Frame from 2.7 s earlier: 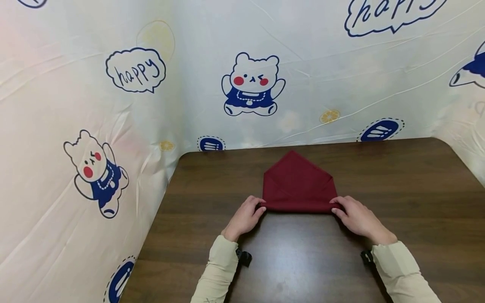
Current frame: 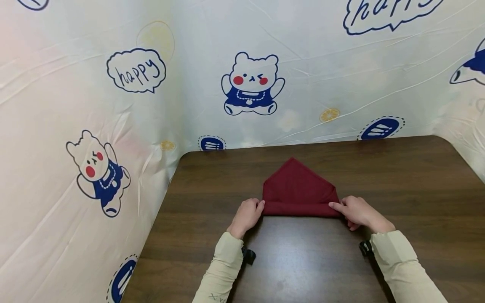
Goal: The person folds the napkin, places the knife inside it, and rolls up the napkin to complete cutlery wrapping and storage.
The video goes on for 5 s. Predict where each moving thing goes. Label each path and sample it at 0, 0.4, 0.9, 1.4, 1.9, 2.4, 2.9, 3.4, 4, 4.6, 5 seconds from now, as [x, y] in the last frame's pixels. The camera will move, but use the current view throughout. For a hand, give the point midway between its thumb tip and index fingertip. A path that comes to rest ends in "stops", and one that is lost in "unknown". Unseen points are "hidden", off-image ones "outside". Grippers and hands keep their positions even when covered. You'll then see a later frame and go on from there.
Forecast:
left hand: [255, 207] [256, 203] [260, 208] [261, 210] [260, 210] [260, 208] [260, 204] [259, 200] stops
right hand: [330, 212] [330, 212] [330, 214] [325, 210] [327, 212] [326, 211] [325, 210] [323, 207] [323, 207] [326, 208] [326, 203]

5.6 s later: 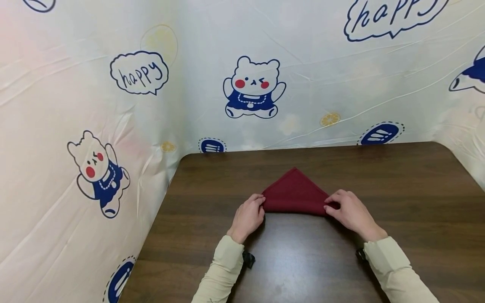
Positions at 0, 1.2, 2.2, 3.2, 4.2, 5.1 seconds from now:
dark red cloth napkin: [296, 196] [296, 197] [296, 203] stops
right hand: [319, 206] [321, 208] [320, 208] [323, 208] [321, 216] [320, 214]

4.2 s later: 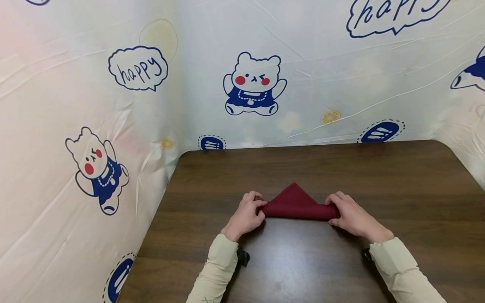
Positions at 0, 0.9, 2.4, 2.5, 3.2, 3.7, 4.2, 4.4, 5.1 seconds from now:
right hand: [321, 214] [320, 212] [320, 210] [320, 210] [314, 214] [313, 210] [313, 205] [312, 207] [314, 203]

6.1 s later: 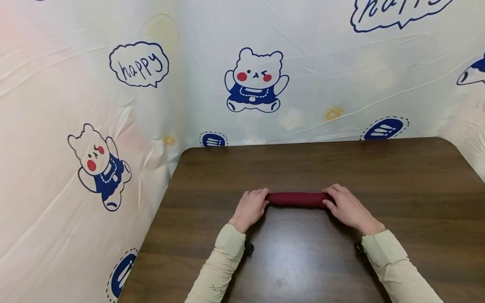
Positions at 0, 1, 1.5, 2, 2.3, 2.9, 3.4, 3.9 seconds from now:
left hand: [262, 199] [262, 190] [261, 189] [260, 190] stops

